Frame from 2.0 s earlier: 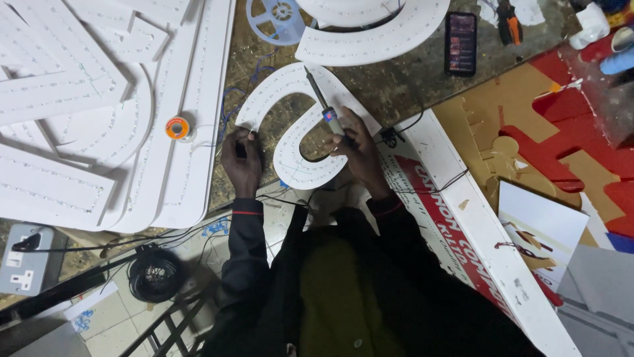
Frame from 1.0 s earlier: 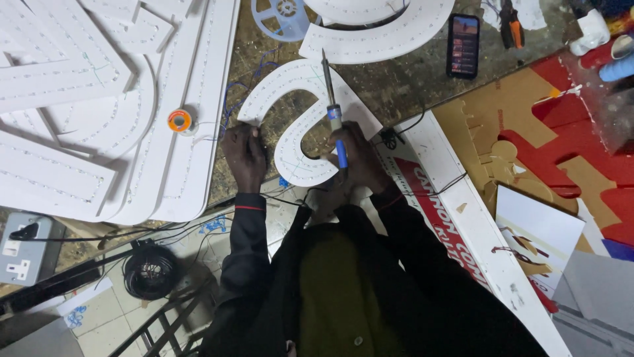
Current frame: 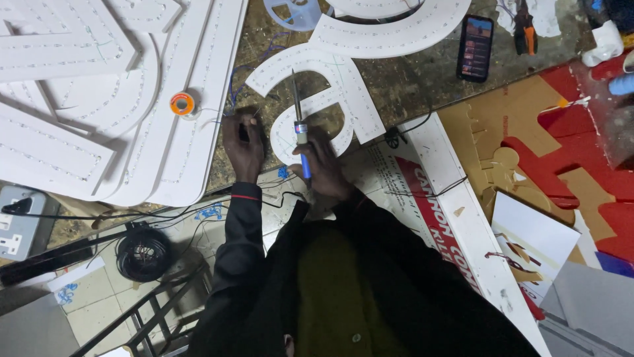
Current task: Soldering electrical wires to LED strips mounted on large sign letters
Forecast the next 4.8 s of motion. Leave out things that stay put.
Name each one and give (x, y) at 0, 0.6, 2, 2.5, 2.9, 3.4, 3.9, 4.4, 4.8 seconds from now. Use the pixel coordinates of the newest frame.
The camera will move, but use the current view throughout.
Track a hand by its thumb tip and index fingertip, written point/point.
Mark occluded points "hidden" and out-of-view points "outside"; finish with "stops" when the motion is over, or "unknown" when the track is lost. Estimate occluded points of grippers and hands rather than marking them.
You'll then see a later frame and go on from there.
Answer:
blue-handled soldering iron: (300, 127) (323, 114) (330, 116) (307, 105) (209, 126) (12, 147) (24, 131) (57, 126) (88, 116)
white sign letter a: (315, 103) (340, 90) (348, 95) (259, 115) (149, 157) outside outside outside outside
large white sign letter M: (64, 58) (64, 58) (64, 58) (64, 58) (64, 58) (64, 58) (64, 58) (64, 58) (8, 51)
left hand: (250, 119)/(249, 122) (248, 119)/(249, 118) (304, 133)/(297, 120) (239, 168)/(234, 153) (169, 222)/(158, 209) outside outside (31, 216)/(38, 199) (86, 137)/(75, 120)
right hand: (289, 168)/(295, 153) (307, 148)/(315, 138) (310, 155)/(323, 142) (292, 156)/(303, 138) (217, 177)/(217, 163) (44, 198)/(25, 185) (40, 186)/(29, 164) (69, 190)/(59, 161) (95, 179)/(85, 150)

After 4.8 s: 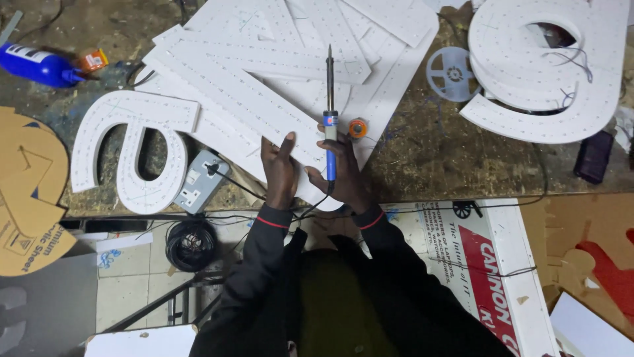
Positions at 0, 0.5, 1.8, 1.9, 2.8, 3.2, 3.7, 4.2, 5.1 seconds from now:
blue-handled soldering iron: (330, 119) (399, 143) (497, 160) (492, 160) (464, 162) (461, 170) (547, 177) (553, 176) (546, 190)
large white sign letter M: (282, 60) (391, 90) (499, 135) (498, 133) (486, 147) stops
orange spool of solder wire: (357, 129) (357, 129) (357, 129) (357, 129) (357, 129) (354, 132) (373, 135) (388, 151) (386, 149)
left hand: (289, 132)/(279, 117) (312, 149)/(309, 129) (418, 161)/(401, 147) (430, 158)/(400, 141) (391, 162)/(394, 158) (399, 165)/(405, 160) (449, 173)/(452, 171) (475, 169)/(471, 171) (459, 158)/(454, 156)
right hand: (303, 166)/(317, 143) (358, 186)/(378, 172) (470, 180)/(481, 174) (467, 179)/(477, 172) (437, 182)/(443, 176) (438, 192)/(446, 186) (524, 198)/(522, 195) (540, 203)/(543, 183) (561, 209)/(557, 194)

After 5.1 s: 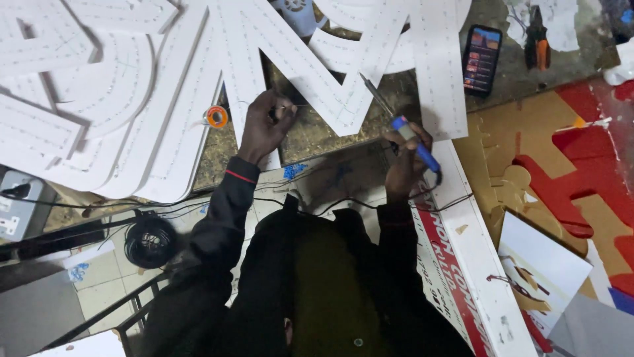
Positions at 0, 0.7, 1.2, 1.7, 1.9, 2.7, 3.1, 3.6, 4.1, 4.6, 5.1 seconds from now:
blue-handled soldering iron: (400, 124) (418, 103) (429, 104) (463, 135) (478, 145) (422, 113) (411, 121) (400, 136) (405, 130) (408, 128) (418, 129)
orange spool of solder wire: (217, 117) (221, 118) (224, 116) (228, 106) (230, 107) (228, 109) (226, 108) (230, 107) (228, 108) stops
left hand: (294, 109)/(288, 109) (249, 134)/(245, 139) (269, 129)/(265, 137) (287, 82)/(290, 84) (327, 105)/(319, 107) (329, 115)/(325, 115) (328, 109)/(322, 108) (327, 109)/(331, 107) (324, 110)/(326, 109) (326, 115)/(326, 113) (322, 111)/(324, 113)
right hand: (415, 143)/(415, 126) (446, 107)/(432, 102) (454, 109)/(444, 120) (457, 151)/(474, 145) (508, 166)/(497, 152) (445, 114)/(436, 107) (429, 131)/(424, 119) (418, 146)/(413, 136) (426, 138)/(414, 130) (435, 130)/(423, 128) (450, 124)/(431, 130)

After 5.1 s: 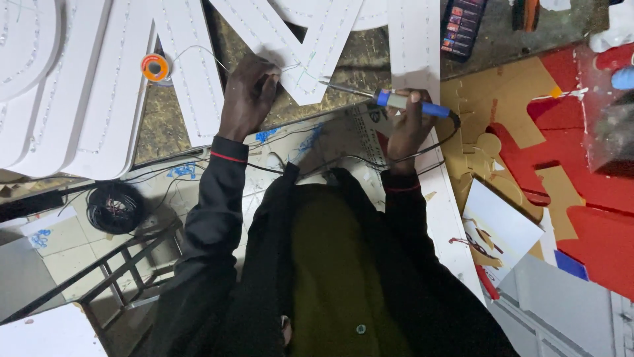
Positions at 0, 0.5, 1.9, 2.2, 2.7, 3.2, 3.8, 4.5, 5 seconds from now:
blue-handled soldering iron: (384, 98) (374, 90) (355, 62) (353, 63) (352, 64) (354, 65) (351, 68) stops
right hand: (418, 94)/(399, 99) (403, 83)/(387, 89) (381, 43)/(367, 51) (380, 44)/(368, 54) (379, 45)/(367, 51) (378, 47)/(367, 53) (375, 49)/(363, 57) (377, 53)/(365, 60) (375, 56)/(363, 58)

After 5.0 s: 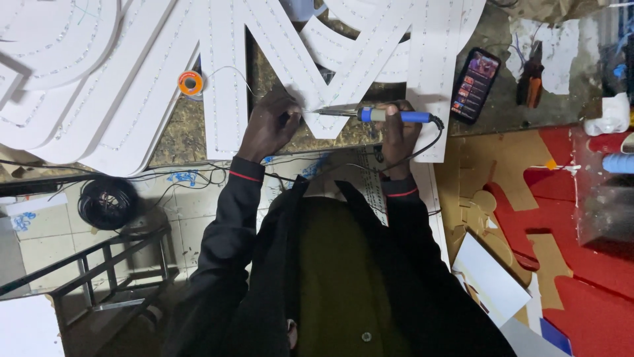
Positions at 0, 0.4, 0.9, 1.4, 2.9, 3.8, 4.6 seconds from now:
blue-handled soldering iron: (367, 115) (368, 115) (378, 110) (365, 103) (310, 104) (276, 84) (248, 86)
short blue wire: hidden hidden hidden hidden (196, 64) (160, 79) (208, 117)
left hand: (299, 114)/(301, 113) (299, 114)/(299, 113) (292, 109)/(295, 107) (277, 111)/(277, 98) (193, 99)/(194, 87) (149, 102)/(142, 97) (183, 118)/(185, 116)
right hand: (391, 106)/(381, 106) (396, 106)/(384, 108) (407, 105)/(392, 105) (395, 104)/(389, 94) (340, 116)/(336, 121) (289, 110)/(290, 90) (234, 120)/(243, 119)

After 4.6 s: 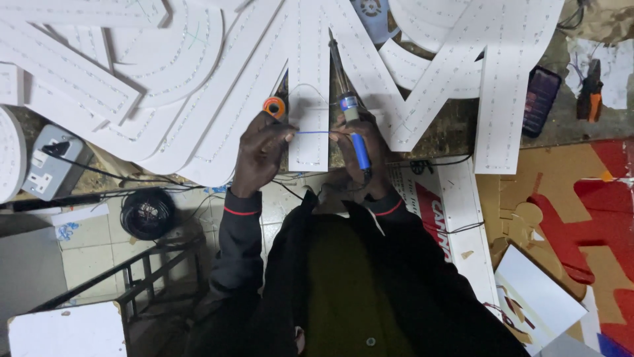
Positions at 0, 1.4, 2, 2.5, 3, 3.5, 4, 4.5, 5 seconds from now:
blue-handled soldering iron: (349, 104) (418, 134) (447, 141) (447, 151) (446, 153) (449, 155) (434, 162) (421, 172) (419, 170)
short blue wire: (313, 132) (394, 157) (419, 159) (381, 128) (389, 124) (389, 120) (360, 85) stops
left hand: (294, 133)/(299, 132) (396, 162)/(398, 159) (413, 163)/(412, 162) (377, 132)/(372, 134) (381, 121)/(386, 122) (392, 115)/(390, 120) (383, 117)/(387, 123) stops
right hand: (332, 135)/(341, 134) (400, 162)/(408, 160) (433, 168)/(440, 166) (469, 168)/(454, 150) (469, 161)/(456, 155) (472, 165)/(459, 157) (458, 174)/(440, 166) (439, 188)/(434, 179) (438, 185)/(429, 176)

